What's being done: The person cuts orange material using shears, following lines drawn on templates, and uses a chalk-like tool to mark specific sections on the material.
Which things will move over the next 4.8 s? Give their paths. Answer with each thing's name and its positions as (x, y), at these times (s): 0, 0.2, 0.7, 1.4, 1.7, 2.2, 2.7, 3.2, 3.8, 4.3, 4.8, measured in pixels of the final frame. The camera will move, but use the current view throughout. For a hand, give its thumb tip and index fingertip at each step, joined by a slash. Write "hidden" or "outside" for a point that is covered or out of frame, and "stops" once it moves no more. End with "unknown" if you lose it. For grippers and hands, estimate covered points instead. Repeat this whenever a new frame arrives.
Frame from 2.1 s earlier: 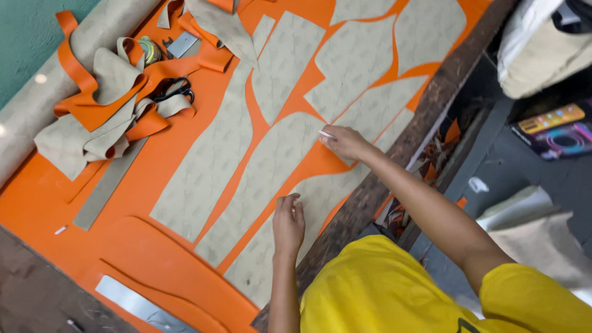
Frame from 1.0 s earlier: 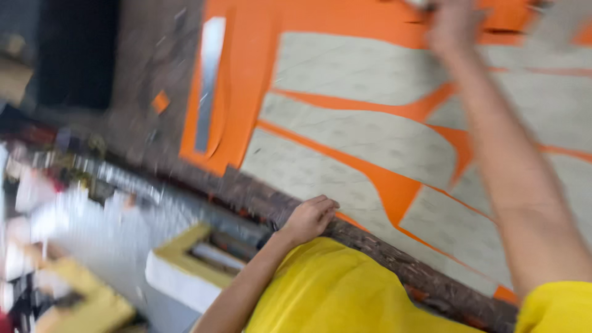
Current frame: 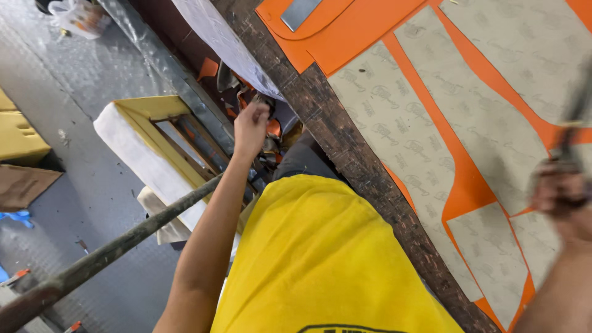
black tailor's shears: hidden (357, 146) (272, 98) (266, 76) (261, 69) (261, 69) (256, 66) (254, 56) outside (294, 7) (267, 12)
thin triangular orange scrap: hidden hidden hidden (298, 95) (297, 94) (301, 105) (302, 109) (303, 109) hidden hidden hidden
left hand: (266, 115)/(268, 111) (275, 86)/(273, 78) (292, 92)/(293, 92) (295, 100)/(297, 104) (299, 104)/(300, 109) (302, 116)/(304, 120) (304, 121)/(305, 125) (301, 124)/(302, 128) outside outside outside

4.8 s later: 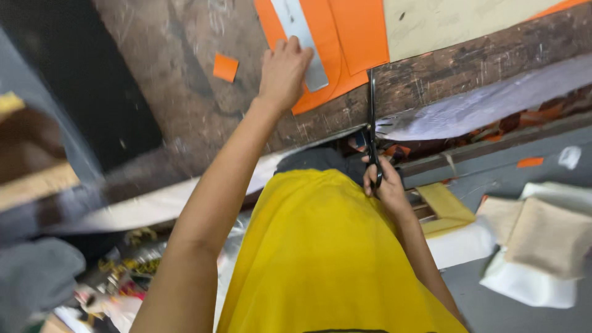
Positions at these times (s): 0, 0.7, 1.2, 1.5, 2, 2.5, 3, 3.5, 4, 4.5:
black tailor's shears: (372, 134) (253, 167) (240, 165) (237, 159) (242, 129) (249, 124) (256, 118) (261, 112) (265, 108) (271, 109)
left hand: (301, 74)/(309, 62) (282, 95)/(296, 79) (278, 97)/(290, 73) (290, 95)/(301, 69) (296, 73)/(299, 53) unknown
right hand: (370, 167)/(363, 162) (232, 191)/(229, 190) (220, 186)/(212, 186) (214, 181)/(208, 179) (217, 151)/(210, 148) (220, 145)/(216, 145) (231, 139)/(227, 137) (235, 132)/(233, 128) (238, 129)/(236, 125) (248, 130)/(246, 126)

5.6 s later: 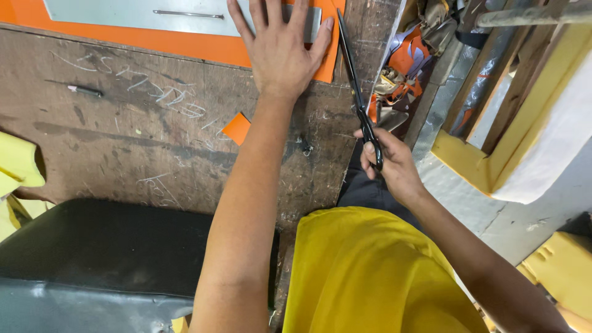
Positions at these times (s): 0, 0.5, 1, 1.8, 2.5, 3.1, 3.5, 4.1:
black tailor's shears: (357, 95) (358, 93) (358, 84) (365, 63) (373, 40) (365, 21) (361, 1) outside
left hand: (326, 18)/outside (325, 29)/outside (324, 35)/outside (325, 41)/outside (333, 42)/outside (323, 38)/(303, 4) outside outside
right hand: (365, 143)/(355, 135) (371, 140)/(362, 134) (373, 131)/(364, 124) (389, 112)/(379, 106) (407, 83)/(395, 77) (406, 57)/(392, 52) (406, 40)/(393, 37) (396, 20)/(384, 17)

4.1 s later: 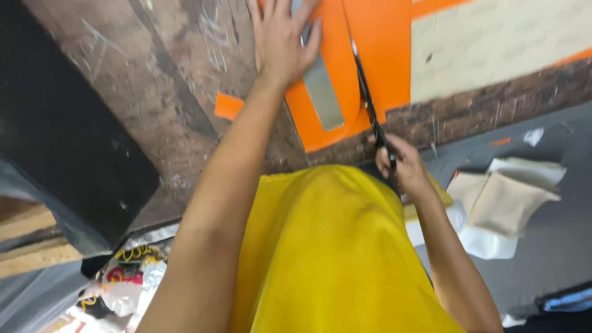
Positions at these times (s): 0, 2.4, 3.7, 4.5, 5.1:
black tailor's shears: (368, 102) (327, 6) outside outside outside
left hand: (316, 20)/outside outside outside outside outside
right hand: (379, 145)/(371, 137) (358, 71)/(351, 70) (313, 11)/(309, 18) outside outside

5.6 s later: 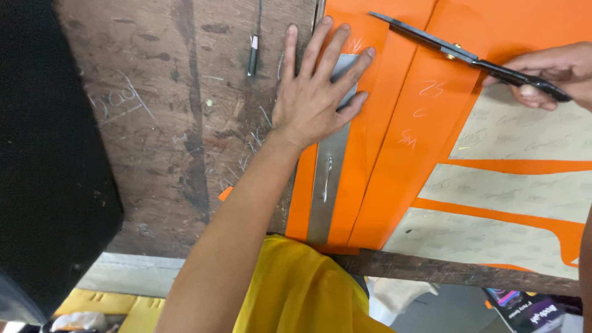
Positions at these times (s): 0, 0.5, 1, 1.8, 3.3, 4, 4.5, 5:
black tailor's shears: (460, 54) (469, 43) (441, 46) (427, 33) (455, 225) stops
flat metal weight bar with handle: (328, 168) (328, 168) (328, 168) (328, 168) (328, 168) (325, 170) (389, 157) (378, 192)
orange curved template with white lettering: (356, 148) (356, 148) (356, 148) (356, 148) (356, 148) (356, 148) (356, 148) (316, 140)
left hand: (362, 92)/(372, 48) (364, 93)/(370, 49) (364, 93)/(367, 51) (355, 90)/(357, 53) (276, 177)/(283, 173) (301, 184)/(304, 163) (291, 182)/(293, 158) (300, 164)/(283, 129)
right hand: (520, 94)/(493, 83) (547, 75)/(507, 67) (518, 81)/(494, 64) (496, 75)/(475, 54) (367, 227)/(376, 224) (321, 183)/(329, 185) (378, 162)/(385, 164) (348, 199)/(358, 194)

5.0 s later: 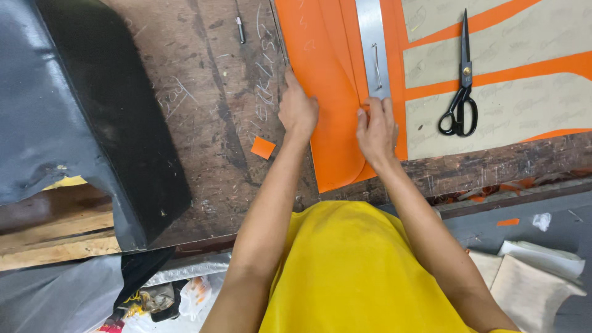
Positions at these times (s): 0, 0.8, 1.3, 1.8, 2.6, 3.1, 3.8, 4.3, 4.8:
orange curved template with white lettering: (326, 91) (269, 138) (342, 182) (278, 93) (263, 92) (233, 67) (226, 60) (225, 72) (281, 96)
plain orange curved leather piece: hidden hidden (365, 177) (331, 140) (296, 102) stops
small silvery pin-like tool: hidden hidden hidden hidden hidden hidden outside (313, 106) (369, 174)
left hand: (312, 99)/(289, 67) (231, 127)/(208, 107) (332, 184)/(340, 156) (263, 108)/(240, 88) (264, 118)/(239, 86) (288, 96)/(278, 68) (281, 90)/(273, 64) (278, 99)/(269, 73) (371, 173)/(369, 163)
right hand: (362, 111)/(368, 101) (319, 154)/(312, 146) (380, 180)/(353, 170) (372, 55)/(382, 56) (358, 133)/(358, 123) (325, 27)/(323, 18) outside (314, 109)/(310, 108) (374, 180)/(372, 173)

